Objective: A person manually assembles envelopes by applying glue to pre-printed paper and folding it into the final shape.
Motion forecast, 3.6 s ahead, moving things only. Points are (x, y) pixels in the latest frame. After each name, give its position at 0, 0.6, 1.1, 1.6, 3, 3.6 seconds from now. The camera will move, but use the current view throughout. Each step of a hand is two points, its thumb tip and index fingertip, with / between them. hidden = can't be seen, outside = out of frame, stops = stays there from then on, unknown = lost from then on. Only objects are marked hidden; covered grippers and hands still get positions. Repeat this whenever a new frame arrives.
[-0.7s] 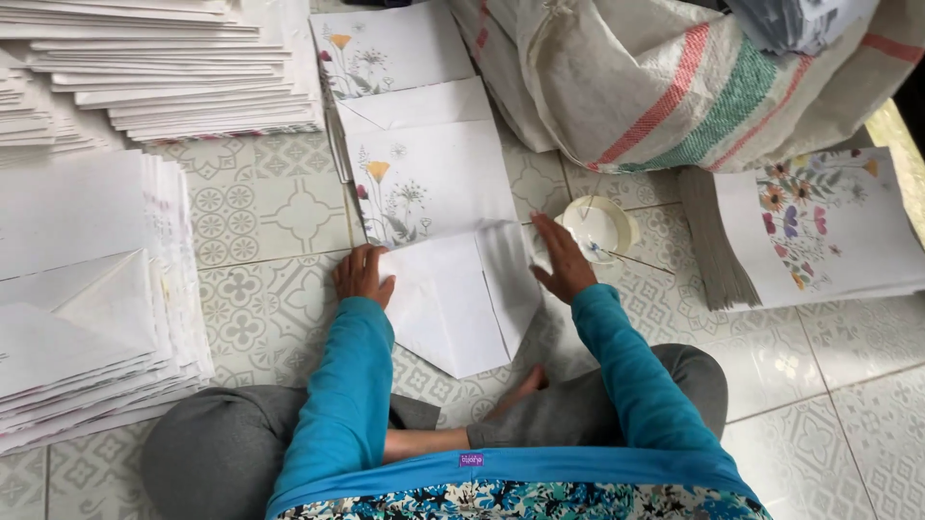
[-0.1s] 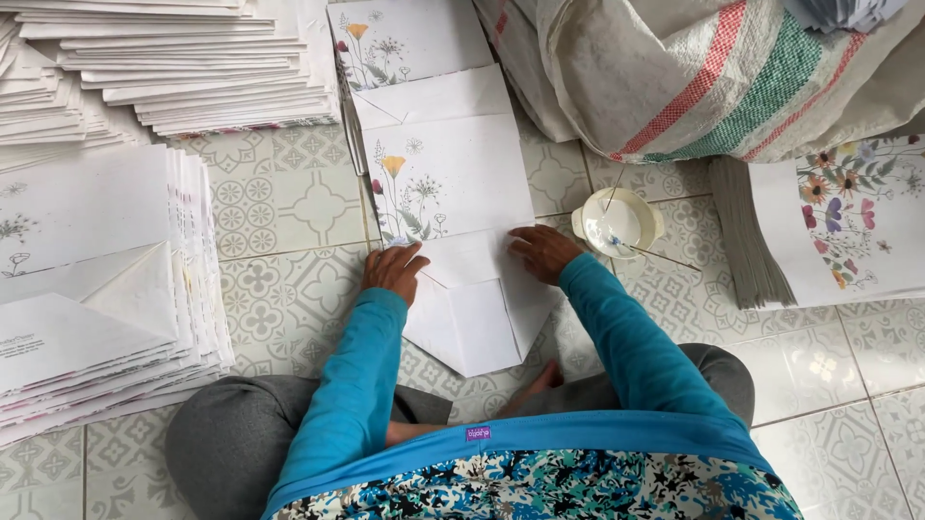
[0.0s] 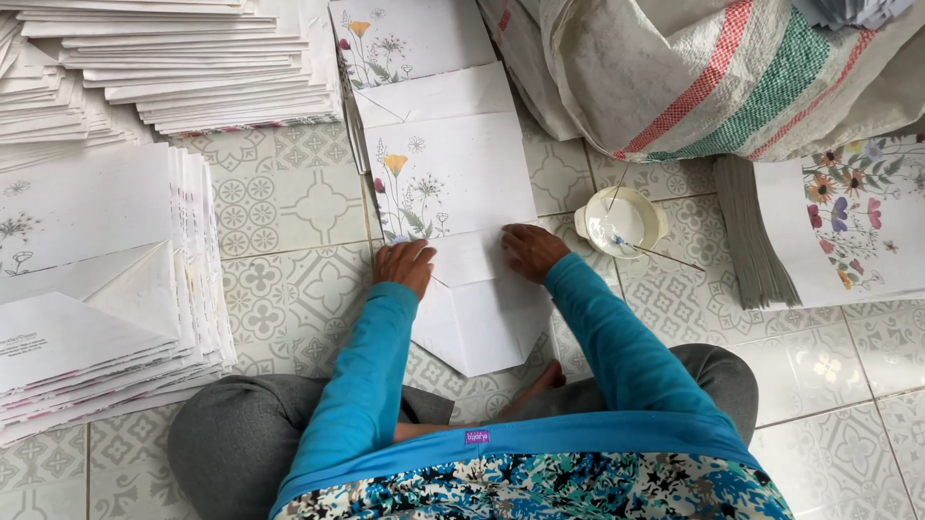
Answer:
left hand: (428, 265)/(432, 253) (436, 276)/(453, 252) (433, 276)/(454, 252) (453, 284)/(449, 255) (429, 312)/(421, 300) (440, 309)/(427, 262)
right hand: (511, 260)/(506, 243) (498, 267)/(479, 242) (533, 329)/(497, 278) (504, 290)/(494, 237) (434, 313)/(445, 263) (499, 281)/(510, 247)

